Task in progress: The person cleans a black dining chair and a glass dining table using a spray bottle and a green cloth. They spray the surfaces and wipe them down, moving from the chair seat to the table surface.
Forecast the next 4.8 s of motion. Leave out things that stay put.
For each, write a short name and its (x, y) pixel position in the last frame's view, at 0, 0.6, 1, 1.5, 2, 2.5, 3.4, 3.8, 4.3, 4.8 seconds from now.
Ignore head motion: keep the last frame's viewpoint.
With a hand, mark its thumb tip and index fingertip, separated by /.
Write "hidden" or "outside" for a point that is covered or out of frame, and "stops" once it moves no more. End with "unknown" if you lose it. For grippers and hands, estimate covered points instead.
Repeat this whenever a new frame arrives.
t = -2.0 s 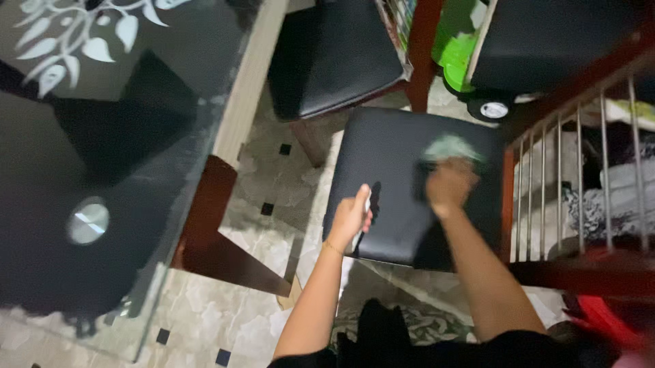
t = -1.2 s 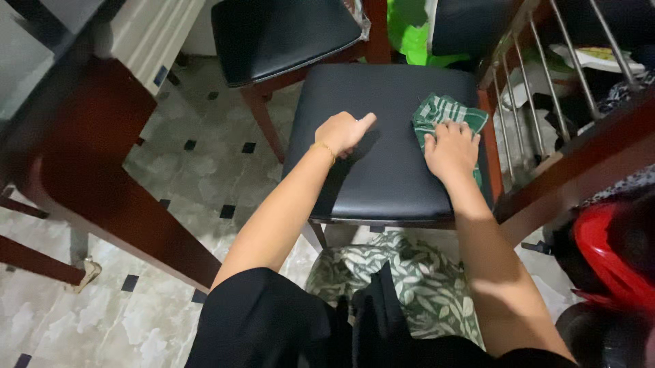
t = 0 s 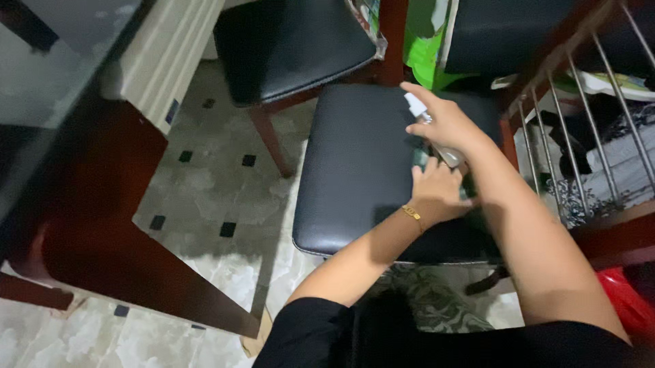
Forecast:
green striped cloth: (438, 169) (349, 151) (352, 146) (348, 133) (332, 132) (362, 159) (353, 129) (354, 135) (383, 138) (333, 129)
small white spray bottle: (434, 131) (417, 154) (419, 150) (429, 153) (452, 155) (457, 156) (442, 174) (458, 170) (459, 170) (458, 175)
left hand: (479, 199)/(461, 159) (373, 160)/(343, 134) (364, 152)/(347, 130) (363, 140)/(345, 118) (357, 140)/(337, 129) (379, 169)/(356, 148) (370, 139)/(344, 122) (370, 142)/(344, 125) (405, 152)/(378, 122) (356, 141)/(329, 115)
right hand: (411, 133)/(406, 84) (393, 148)/(389, 118) (399, 145)/(395, 115) (420, 162)/(412, 134) (440, 168)/(444, 142) (405, 141)/(432, 158) (410, 157)/(434, 184) (406, 154)/(428, 176) (417, 141)/(436, 157) (430, 147)/(434, 176)

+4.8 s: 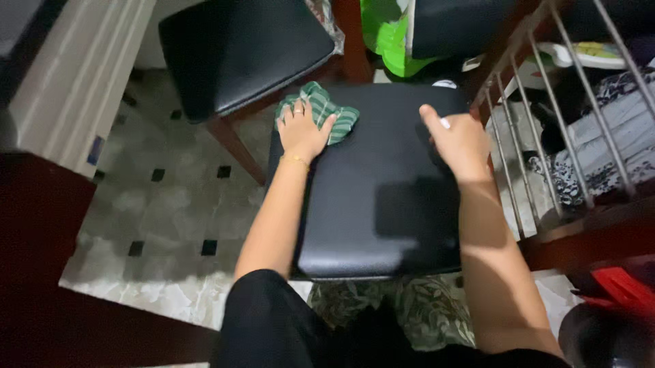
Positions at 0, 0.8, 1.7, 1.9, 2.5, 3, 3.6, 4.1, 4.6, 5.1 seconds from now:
green striped cloth: (319, 110) (422, 113) (417, 160) (372, 132) (312, 116) (331, 169) (339, 168) (357, 196) (371, 182) (399, 164)
small white spray bottle: (458, 136) (451, 143) (457, 143) (465, 159) (435, 169) (444, 161) (442, 156) (438, 161) (431, 170) (439, 160)
left hand: (345, 119)/(314, 98) (428, 135)/(417, 125) (452, 191)/(441, 152) (387, 144)/(364, 124) (331, 121)/(303, 107) (341, 183)/(319, 163) (355, 182)/(330, 169) (370, 215)/(349, 189) (373, 201)/(351, 170) (408, 176)/(387, 138)
right hand: (423, 111)/(434, 143) (424, 112)/(426, 146) (423, 115)/(431, 147) (421, 128)/(436, 160) (395, 153)/(424, 155) (408, 136)/(423, 156) (401, 138)/(419, 160) (394, 143)/(417, 160) (381, 155)/(407, 166) (393, 140)/(415, 157)

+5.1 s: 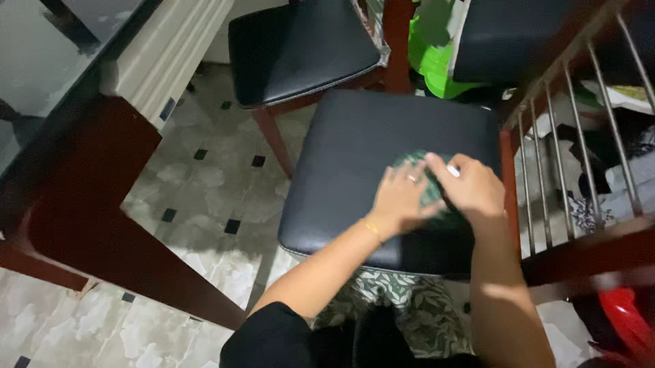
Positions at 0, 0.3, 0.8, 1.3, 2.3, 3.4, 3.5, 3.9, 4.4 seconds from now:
green striped cloth: (424, 182) (337, 119) (346, 112) (331, 110) (359, 114) (360, 112) (386, 106) (439, 163) (430, 157)
small white spray bottle: (467, 182) (448, 166) (449, 162) (453, 169) (458, 163) (452, 193) (446, 193) (458, 198) (471, 193)
left hand: (432, 195)/(415, 156) (348, 124)/(324, 112) (365, 121)/(341, 110) (346, 115)/(321, 104) (375, 131)/(351, 111) (385, 122)/(365, 104) (404, 117)/(381, 97) (425, 208)/(436, 174) (433, 192)/(426, 153)
right hand: (426, 158)/(442, 177) (395, 137)/(412, 163) (388, 146)/(414, 169) (402, 154)/(422, 167) (421, 143)/(443, 172) (420, 167)/(434, 193) (415, 168)/(431, 192) (427, 171)/(438, 194) (442, 166)/(450, 189)

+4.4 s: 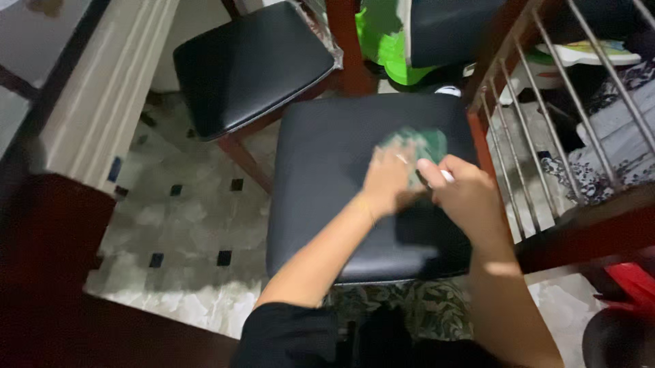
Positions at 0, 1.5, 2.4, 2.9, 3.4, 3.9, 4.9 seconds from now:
green striped cloth: (413, 151) (558, 115) hidden hidden hidden outside (309, 93)
small white spray bottle: (460, 187) (610, 221) outside outside outside outside (477, 264)
left hand: (422, 187)/(408, 147) (570, 111)/(576, 96) unknown
right hand: (423, 164)/(437, 186) (599, 193)/(588, 213) outside outside outside outside (475, 244)/(473, 257)

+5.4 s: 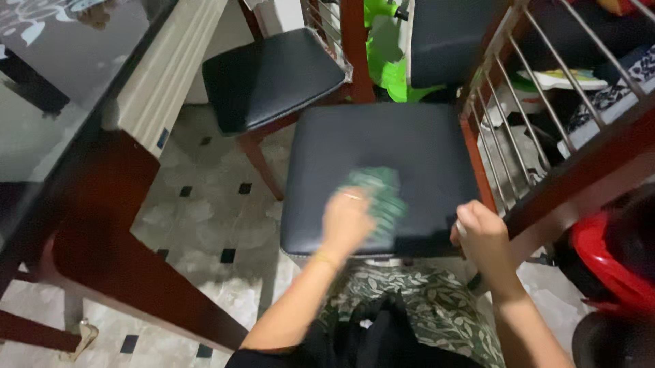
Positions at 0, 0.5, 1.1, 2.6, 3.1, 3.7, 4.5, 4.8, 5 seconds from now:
green striped cloth: (374, 202) (396, 212) (358, 180) (47, 238) outside outside outside outside outside
small white spray bottle: (464, 234) (448, 219) (424, 186) (281, 202) (150, 168) (60, 164) outside outside outside
left hand: (369, 215)/(367, 200) (401, 237)/(392, 211) (371, 205)/(359, 183) (86, 243)/(39, 233) (22, 224)/outside outside outside outside outside
right hand: (461, 207)/(460, 229) (425, 179)/(434, 208) (392, 175)/(418, 199) (236, 177)/(259, 198) (120, 143)/(139, 167) (39, 138)/(58, 163) outside outside outside

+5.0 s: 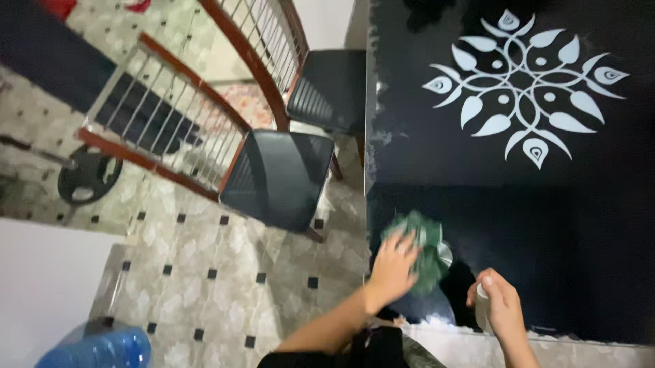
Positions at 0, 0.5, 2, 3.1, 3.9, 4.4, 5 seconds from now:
green striped cloth: (416, 249) (404, 164) (403, 80) (396, 52) (377, 51) (323, 64) (305, 104)
small white spray bottle: (484, 308) (429, 261) (439, 189) (422, 99) (397, 59) (343, 95) (335, 96)
left hand: (415, 271)/(419, 243) (406, 190)/(406, 167) (410, 97)/(408, 78) (399, 80)/(400, 55) (372, 68)/(377, 47) (327, 65)/(319, 59) (312, 108)/(305, 101)
right hand: (485, 271)/(474, 284) (436, 232)/(427, 244) (462, 164)/(445, 175) (438, 76)/(426, 91) (414, 32)/(404, 50) (348, 75)/(345, 91) (334, 77)/(334, 91)

